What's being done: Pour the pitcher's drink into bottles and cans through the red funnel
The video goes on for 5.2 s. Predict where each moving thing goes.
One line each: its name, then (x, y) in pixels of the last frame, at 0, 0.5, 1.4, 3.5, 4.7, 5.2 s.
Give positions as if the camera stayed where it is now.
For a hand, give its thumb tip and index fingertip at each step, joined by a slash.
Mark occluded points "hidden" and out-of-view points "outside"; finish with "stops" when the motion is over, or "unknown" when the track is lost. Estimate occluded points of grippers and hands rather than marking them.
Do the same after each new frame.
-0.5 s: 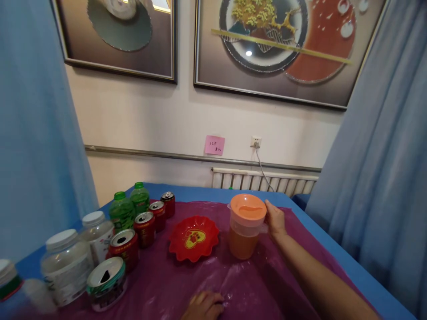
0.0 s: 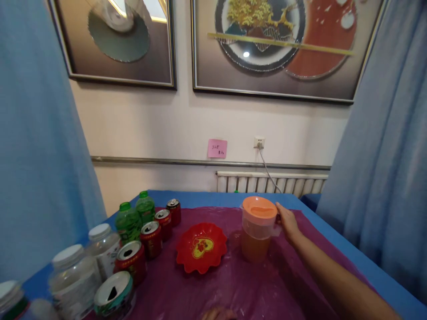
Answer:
teal green open can: (115, 297) (115, 297) (115, 297) (115, 297) (117, 306) (119, 301)
right hand: (276, 202)/(277, 213) (275, 254)/(252, 251) (247, 197)/(234, 219) unknown

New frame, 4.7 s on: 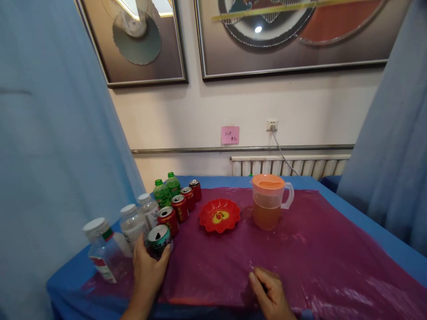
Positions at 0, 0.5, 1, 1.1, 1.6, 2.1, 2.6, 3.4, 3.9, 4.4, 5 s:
clear pitcher with orange lid: (268, 202) (268, 202) (268, 202) (268, 202) (268, 202) (268, 202) (268, 202) (268, 202) (259, 201) (254, 206) (250, 208)
teal green open can: (159, 242) (160, 239) (195, 220) (205, 207) (223, 202) (222, 199) (215, 197) (217, 199) (215, 203) (214, 205) (213, 207)
left hand: (168, 240)/(144, 231) (169, 239)/(156, 232) (209, 228)/(197, 212) (218, 217)/(207, 203) (224, 221)/(223, 200) (224, 220)/(225, 203) (222, 208)/(216, 196) (225, 209)/(219, 196) (224, 215)/(220, 199) (224, 219)/(221, 200) (225, 221)/(222, 203)
right hand: (250, 274)/(261, 295) (249, 272)/(259, 292) (241, 260)/(242, 264) (229, 242)/(229, 229) (222, 216)/(227, 202) (223, 215)/(227, 200) (228, 209)/(226, 200) (286, 184)/(286, 188) (273, 180)/(282, 194) (257, 180)/(271, 190) (250, 183)/(267, 191)

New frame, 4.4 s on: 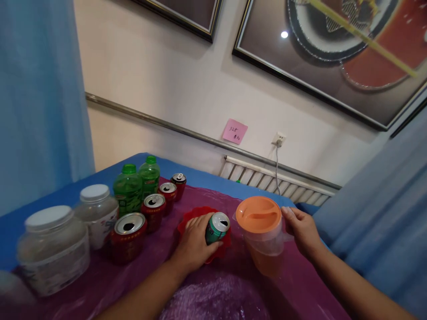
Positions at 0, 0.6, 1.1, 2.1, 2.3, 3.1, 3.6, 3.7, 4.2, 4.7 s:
left hand: (216, 243)/(218, 216) (218, 247)/(218, 220) (217, 247)/(217, 221) (216, 249)/(217, 223) (216, 249)/(217, 223) (217, 250)/(218, 225) stops
right hand: (281, 208)/(291, 224) (273, 211)/(287, 225) (270, 212)/(285, 226) (269, 212)/(283, 226) (267, 213)/(283, 226) (266, 213)/(282, 227) (265, 212)/(281, 226) stops

